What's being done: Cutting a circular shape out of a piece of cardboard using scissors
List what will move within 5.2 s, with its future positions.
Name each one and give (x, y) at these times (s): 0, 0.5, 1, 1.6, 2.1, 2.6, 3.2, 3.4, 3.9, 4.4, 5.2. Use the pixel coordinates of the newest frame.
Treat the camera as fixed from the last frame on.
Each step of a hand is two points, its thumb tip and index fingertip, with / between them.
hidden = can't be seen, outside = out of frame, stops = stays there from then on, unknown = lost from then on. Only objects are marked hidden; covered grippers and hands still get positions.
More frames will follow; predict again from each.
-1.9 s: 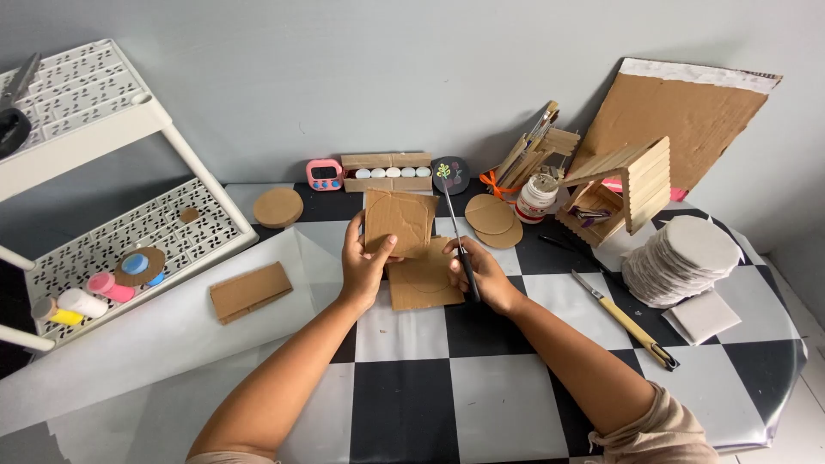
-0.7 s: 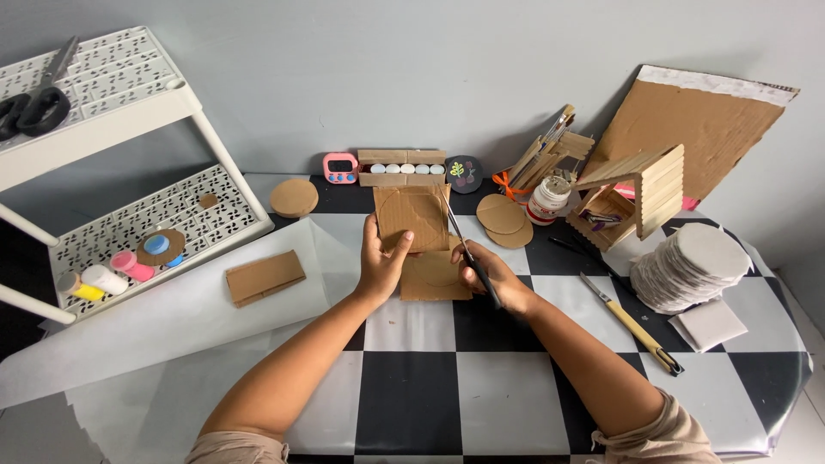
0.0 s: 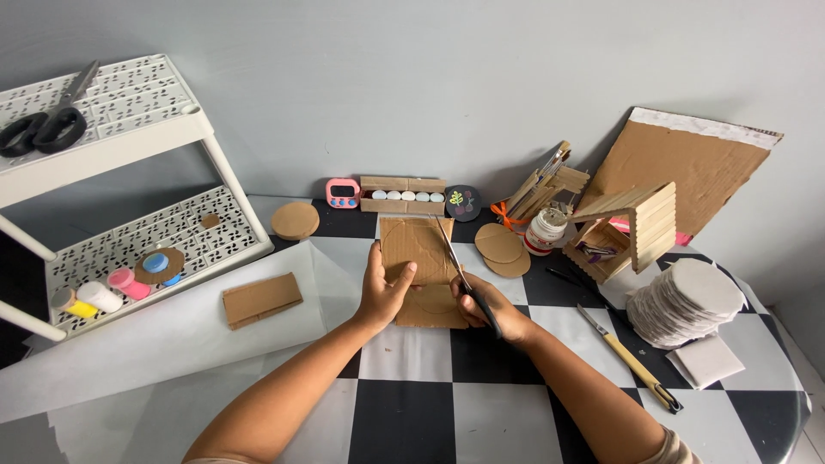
cardboard piece with traced circle: (418, 250) (416, 250) (421, 255) (431, 256) (437, 258) (438, 263) (430, 269) (430, 273) (426, 273) (425, 279) (417, 252)
left hand: (412, 264)/(399, 244) (412, 265)/(397, 244) (416, 270)/(406, 250) (428, 269)/(417, 245) (432, 272)/(423, 247) (431, 274)/(425, 249) (425, 281)/(423, 252) (423, 285)/(421, 255) (418, 287)/(417, 253) (419, 292)/(420, 259) (433, 274)/(427, 268)
right hand: (460, 295)/(450, 297) (456, 294)/(454, 301) (460, 291)/(457, 299) (468, 289)/(466, 298) (472, 290)/(470, 299) (472, 290)/(473, 299) (477, 294)/(479, 302) (476, 294)/(476, 306) (470, 295)/(475, 306) (472, 296)/(474, 306) (454, 296)/(453, 294)

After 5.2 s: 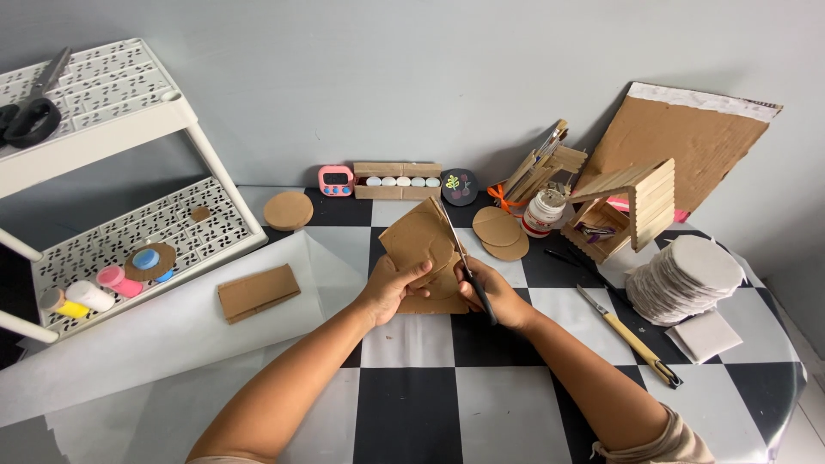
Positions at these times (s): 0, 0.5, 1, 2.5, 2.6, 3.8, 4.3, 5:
cardboard piece with traced circle: (419, 241) (420, 243) (420, 245) (421, 258) (421, 258) (415, 247) stops
left hand: (436, 262)/(430, 256) (439, 270)/(428, 268) (437, 273)/(427, 269) (430, 291)/(421, 279) (429, 291)/(420, 280) (447, 265)/(452, 281) (438, 263)/(447, 283) (445, 271)/(446, 290)
right hand: (457, 283)/(455, 281) (461, 279)/(459, 287) (466, 281)/(462, 287) (473, 283)/(472, 293) (472, 283)/(471, 292) (459, 282)/(450, 287) (458, 283)/(455, 289) (465, 283)/(459, 290)

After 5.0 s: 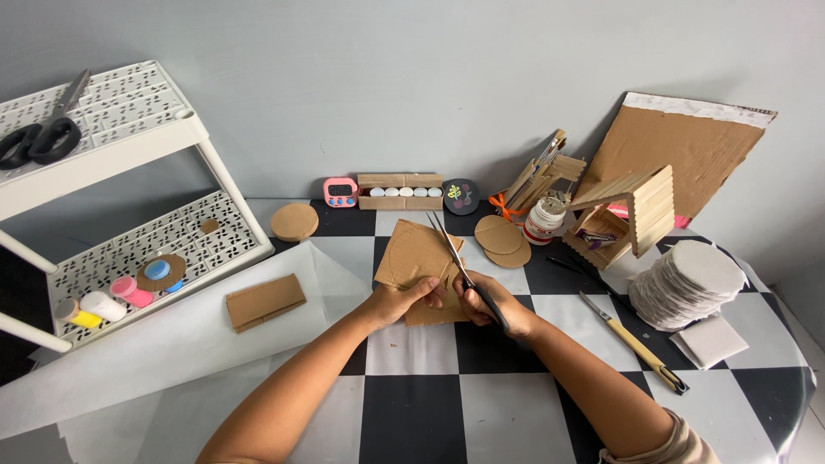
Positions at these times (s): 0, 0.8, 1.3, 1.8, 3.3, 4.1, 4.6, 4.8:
left hand: (443, 278)/(444, 297) (435, 283)/(440, 303) (435, 288)/(436, 306) (429, 295)/(425, 309) (436, 271)/(430, 300) (433, 276)/(420, 299) (426, 276)/(414, 295) (426, 268)/(420, 284)
right hand: (463, 290)/(458, 297) (462, 293)/(465, 300) (469, 290)/(472, 299) (468, 291)/(473, 298) (456, 293)/(450, 297) (458, 294)/(455, 298) (462, 292)/(451, 294) (459, 289)/(442, 263)

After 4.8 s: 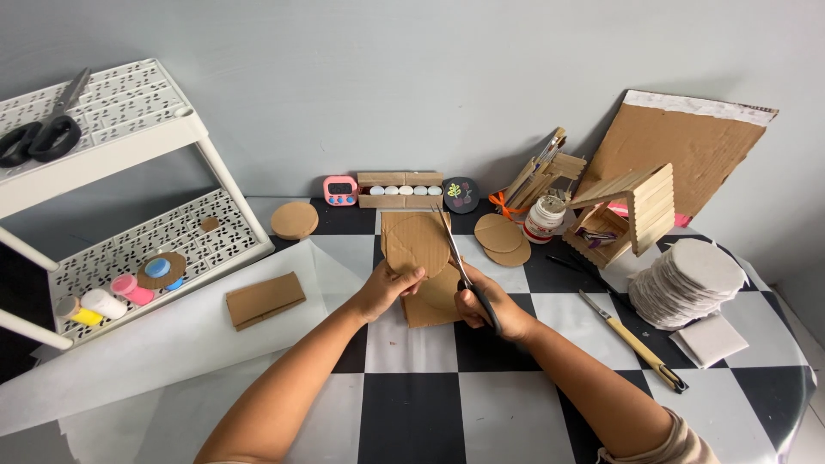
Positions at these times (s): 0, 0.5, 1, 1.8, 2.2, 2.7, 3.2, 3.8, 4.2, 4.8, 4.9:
black-handled scissors: (464, 276) (462, 283) (463, 281) (464, 281) (462, 283) (455, 272) (450, 266) (453, 269) (453, 272) stops
left hand: (426, 268)/(420, 284) (441, 273)/(437, 286) (432, 277)/(428, 289) (432, 285)/(426, 293) (428, 285)/(422, 291) (425, 259)/(420, 281) (427, 258)/(420, 271) (433, 264)/(422, 276) (431, 264)/(418, 274) (429, 274)/(414, 279) (426, 274)/(411, 277)
right hand: (458, 290)/(442, 263) (460, 294)/(440, 292) (462, 294)/(448, 298) (462, 295)/(454, 302) (454, 299)/(452, 303) (441, 284)/(438, 254) (447, 278)/(437, 280) (448, 285)/(447, 291) (445, 286)/(447, 292) (450, 286)/(453, 294) (451, 285)/(455, 293)

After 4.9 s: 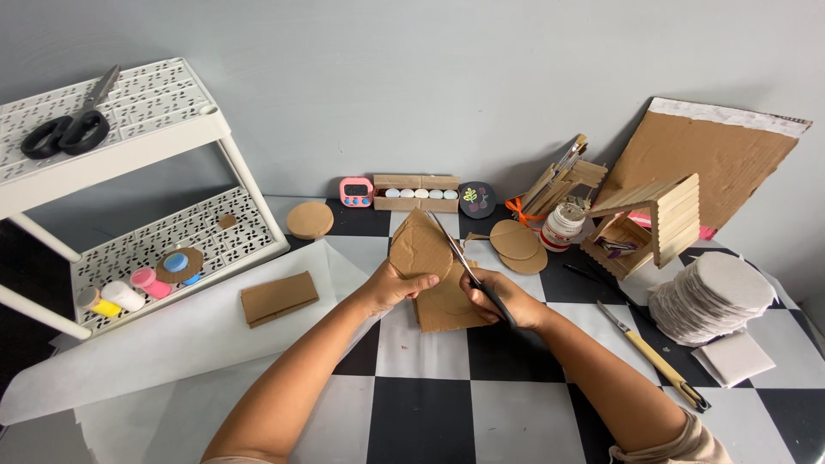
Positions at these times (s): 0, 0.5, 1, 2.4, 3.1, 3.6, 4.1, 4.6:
left hand: (441, 278)/(426, 280) (447, 285)/(431, 286) (447, 291)/(431, 289) (448, 274)/(437, 281) (450, 286)/(435, 290) (449, 292)/(434, 295) (444, 268)/(433, 278) (447, 275)/(434, 285)
right hand: (466, 290)/(469, 298) (471, 288)/(472, 296) (472, 288)/(473, 297) (467, 295)/(464, 295) (470, 291)/(467, 298) (469, 292)/(466, 298) (466, 288)/(449, 259) (463, 291)/(460, 298)

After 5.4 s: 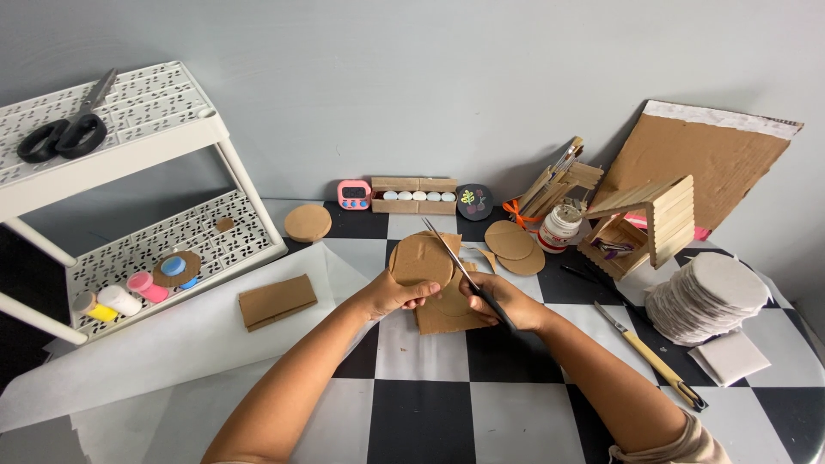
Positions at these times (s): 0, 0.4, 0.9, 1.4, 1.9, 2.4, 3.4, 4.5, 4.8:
left hand: (443, 285)/(430, 293) (444, 290)/(433, 296) (441, 293)/(432, 298) (440, 270)/(428, 276) (440, 272)/(424, 277) (441, 277)/(425, 279) (439, 289)/(425, 285) (429, 279)/(412, 276) (427, 276)/(411, 273)

